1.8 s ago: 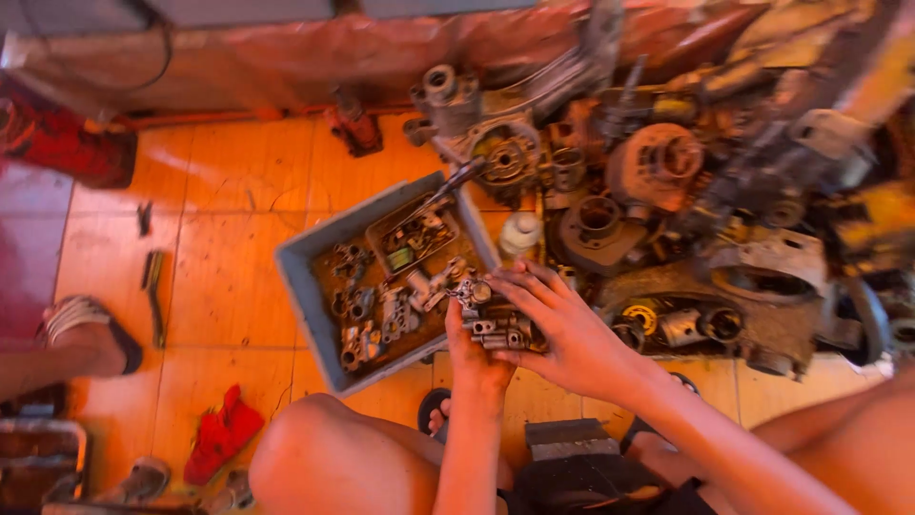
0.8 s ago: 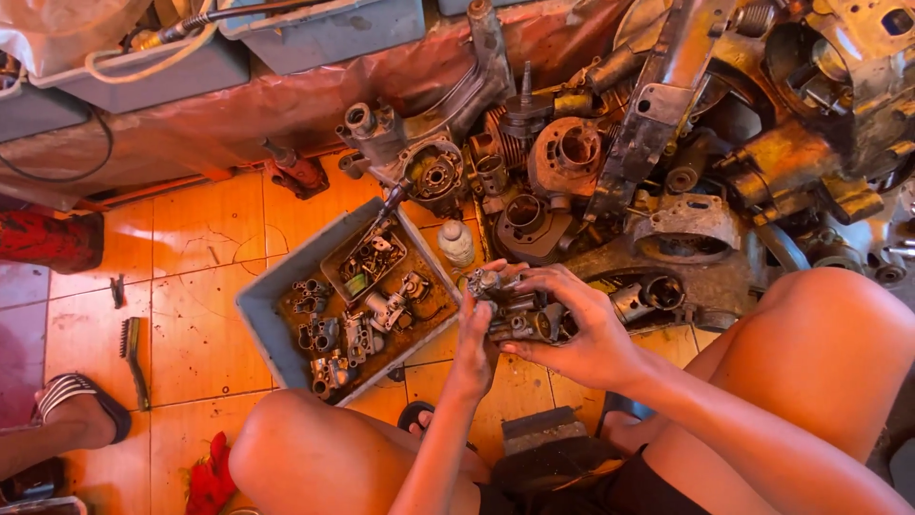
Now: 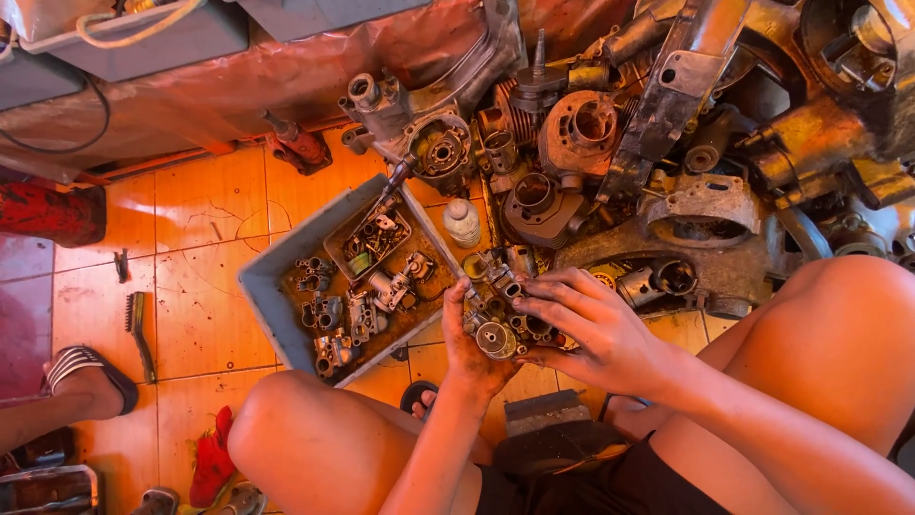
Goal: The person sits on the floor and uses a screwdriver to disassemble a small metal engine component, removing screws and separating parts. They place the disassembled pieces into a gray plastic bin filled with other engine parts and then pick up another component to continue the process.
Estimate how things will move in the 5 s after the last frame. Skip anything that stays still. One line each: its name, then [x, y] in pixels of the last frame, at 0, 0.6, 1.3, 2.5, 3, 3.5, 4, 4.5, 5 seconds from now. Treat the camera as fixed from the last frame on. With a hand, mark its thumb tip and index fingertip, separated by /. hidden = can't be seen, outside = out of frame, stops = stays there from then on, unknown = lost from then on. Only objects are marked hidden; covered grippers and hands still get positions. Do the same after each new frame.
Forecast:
small metal carburetor body: [508, 315] [500, 306] [499, 310] [483, 342] [486, 329] [485, 344] stops
long screwdriver with dark brown handle: hidden hidden hidden hidden hidden hidden hidden [409, 197] [571, 273]
left hand: [456, 273]/[512, 263] [460, 280]/[505, 269] [464, 274]/[502, 274] [475, 333]/[467, 334] [476, 343]/[470, 331] [358, 257]/[364, 255] [356, 252]/[339, 240] [417, 238]/[409, 238] [442, 278]/[446, 259]
right hand: [514, 346]/[514, 304] [521, 331]/[516, 306] [521, 330]/[514, 308] [489, 358]/[482, 319] [488, 359]/[477, 323] [399, 235]/[385, 221] [406, 221]/[381, 209] [390, 205]/[405, 212] [578, 292]/[563, 261]

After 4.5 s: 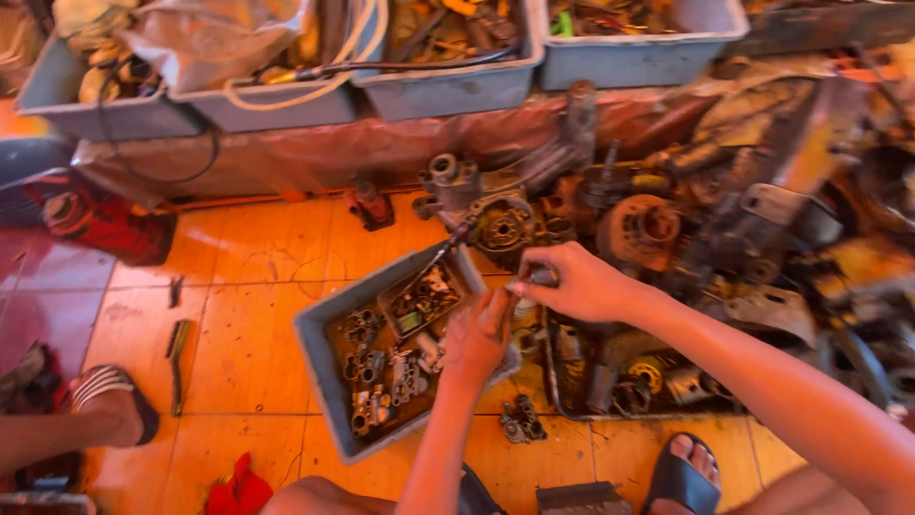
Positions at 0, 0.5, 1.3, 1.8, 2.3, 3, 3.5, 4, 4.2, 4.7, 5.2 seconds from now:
small metal carburetor body: [522, 421] [522, 421] [522, 421] [522, 421] [522, 421] [522, 421] [522, 421] [539, 400] [543, 403] [584, 405] [628, 377]
long screwdriver with dark brown handle: [538, 278] [732, 407] [629, 401] [636, 406] [670, 382] [694, 415] [692, 389] [569, 386] [562, 390] [614, 379] [701, 371]
left hand: [515, 306]/[504, 304] [586, 382]/[586, 358] [525, 354]/[580, 381] [539, 346]/[588, 377] [535, 311]/[552, 303] [674, 421]/[629, 410] [576, 431]/[532, 381] [559, 400]/[520, 406] [559, 399]/[519, 404] [581, 403]/[556, 413] [599, 352]/[627, 345]
right hand: [517, 282]/[529, 290] [741, 430]/[721, 389] [673, 431]/[651, 414] [665, 428]/[642, 413] [710, 405]/[697, 393] [721, 426]/[714, 417] [721, 396]/[704, 386] [567, 416]/[580, 414] [559, 426]/[571, 420] [608, 431]/[624, 425] [671, 425]/[704, 434]

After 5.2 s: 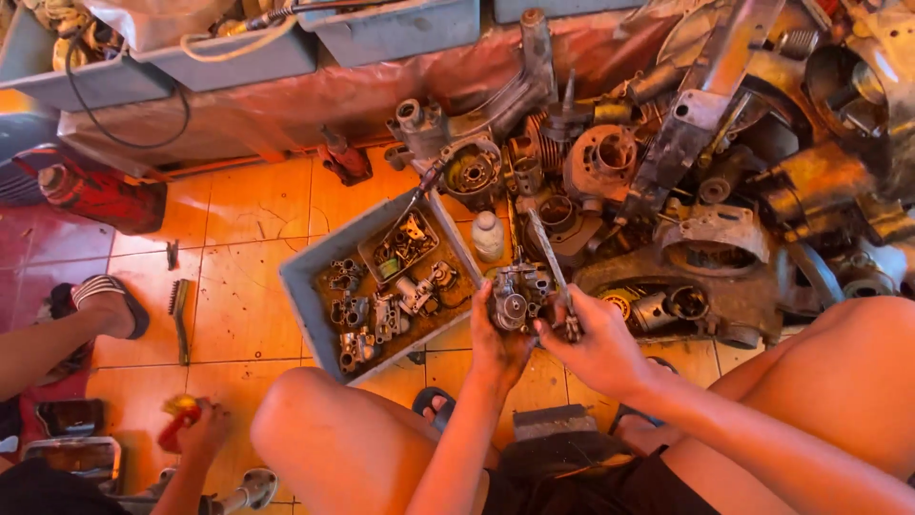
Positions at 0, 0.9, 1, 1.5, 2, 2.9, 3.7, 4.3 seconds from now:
small metal carburetor body: [520, 298] [441, 266] [425, 251] [455, 274] [454, 274] [475, 283] [470, 284] [436, 277]
long screwdriver with dark brown handle: [558, 275] [562, 331] [564, 331] [567, 332] [558, 339] [572, 320] [571, 336] [540, 304]
left hand: [484, 275]/[517, 269] [447, 277]/[472, 241] [476, 318]/[451, 272] [451, 276]/[467, 245] [455, 280]/[460, 245] [467, 271]/[470, 251] [467, 271]/[481, 269] [444, 250]/[444, 261]
right hand: [539, 325]/[560, 326] [589, 355]/[574, 334] [591, 353]/[573, 333] [589, 352]/[580, 343] [581, 358]/[586, 356] [595, 295]/[585, 325] [597, 382]/[592, 331] [552, 302]/[554, 312]

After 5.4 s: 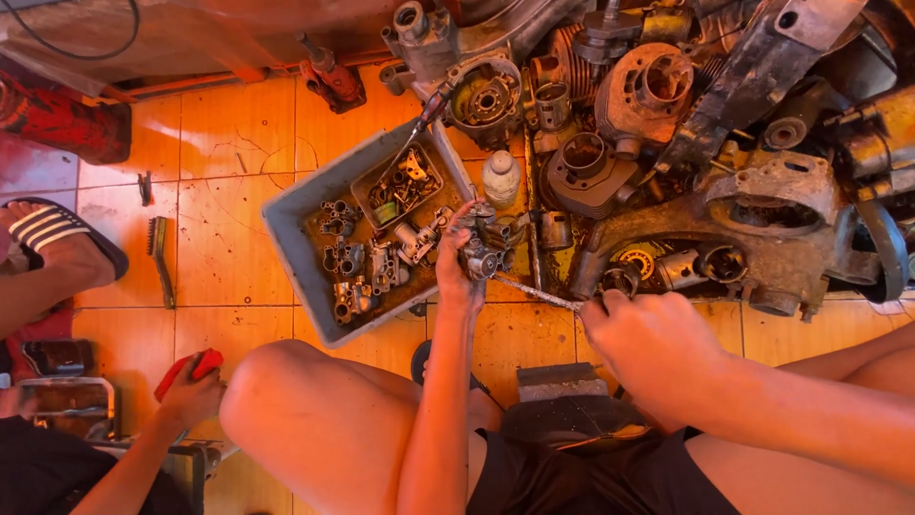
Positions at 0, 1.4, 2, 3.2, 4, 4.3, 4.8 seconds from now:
small metal carburetor body: [486, 245] [466, 239] [465, 234] [474, 235] [475, 236] [474, 234] [468, 232]
left hand: [467, 234]/[479, 199] [449, 232]/[454, 186] [440, 224]/[443, 180] [453, 226]/[451, 183] [456, 226]/[454, 184] [458, 225]/[462, 182] [443, 217]/[445, 184]
right hand: [620, 344]/[612, 318] [595, 321]/[592, 308] [588, 318]/[603, 353] [600, 322]/[601, 315] [599, 302]/[608, 334] [597, 323]/[603, 321] [576, 307]/[579, 290]

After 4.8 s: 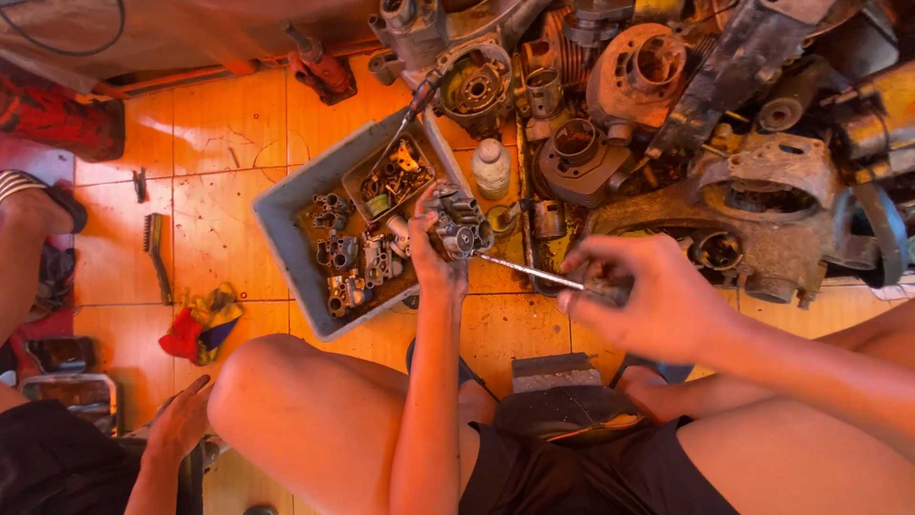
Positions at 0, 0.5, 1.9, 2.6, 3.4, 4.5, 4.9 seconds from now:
small metal carburetor body: [460, 225] [482, 230] [511, 250] [510, 238] [509, 233] [489, 239] [493, 244]
long screwdriver with dark brown handle: [562, 282] [595, 313] [568, 284] [578, 300] [553, 267] [568, 278] [558, 302]
left hand: [434, 210]/[436, 177] [466, 225]/[468, 178] [513, 199]/[511, 212] [509, 206]/[512, 194] [500, 194]/[503, 199] [462, 215]/[484, 194] [479, 217]/[495, 200]
right hand: [565, 297]/[569, 281] [561, 295]/[607, 328] [583, 285]/[593, 278] [571, 297]/[595, 330] [588, 297]/[575, 265] [587, 291]/[577, 290] [612, 338]/[588, 315]

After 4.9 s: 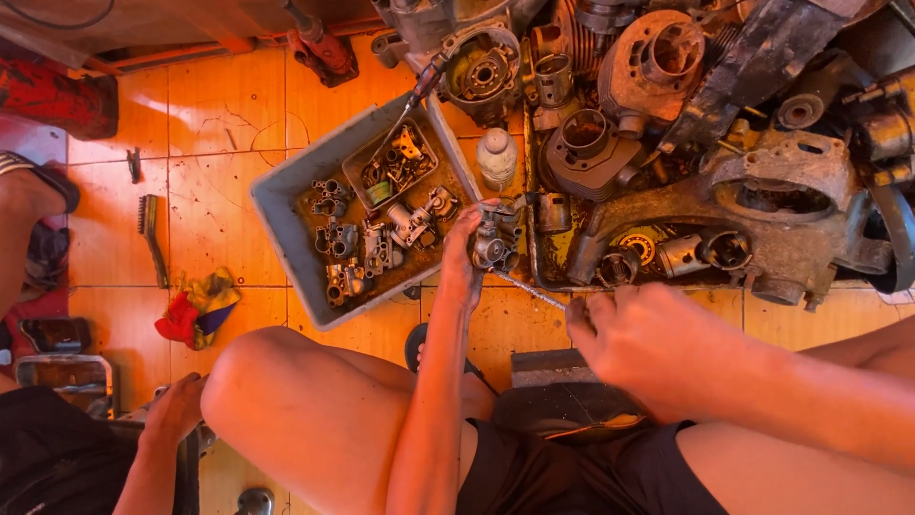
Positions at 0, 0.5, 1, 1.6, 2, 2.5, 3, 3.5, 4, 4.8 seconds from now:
small metal carburetor body: [495, 240] [481, 234] [454, 236] [479, 244] [520, 234] [526, 232] [538, 231] [543, 241] [472, 247] [476, 237]
long screwdriver with dark brown handle: [560, 305] [580, 291] [599, 274] [577, 239] [571, 216] [559, 205] [560, 188] [570, 182] [584, 291] [599, 324]
left hand: [480, 213]/[498, 195] [458, 226]/[472, 189] [415, 215]/[465, 190] [437, 222]/[495, 200] [470, 199]/[521, 198] [530, 241]/[506, 186] [531, 238]/[519, 178] [520, 229]/[493, 185] [446, 236]/[485, 188] [472, 233]/[482, 180]
right hand: [615, 344]/[591, 319] [582, 315]/[582, 283] [632, 339]/[604, 293] [581, 286]/[582, 300] [557, 271]/[558, 250] [539, 259]/[549, 224] [554, 247]/[551, 229] [567, 232]/[566, 233] [629, 323]/[578, 281] [583, 313]/[565, 325]

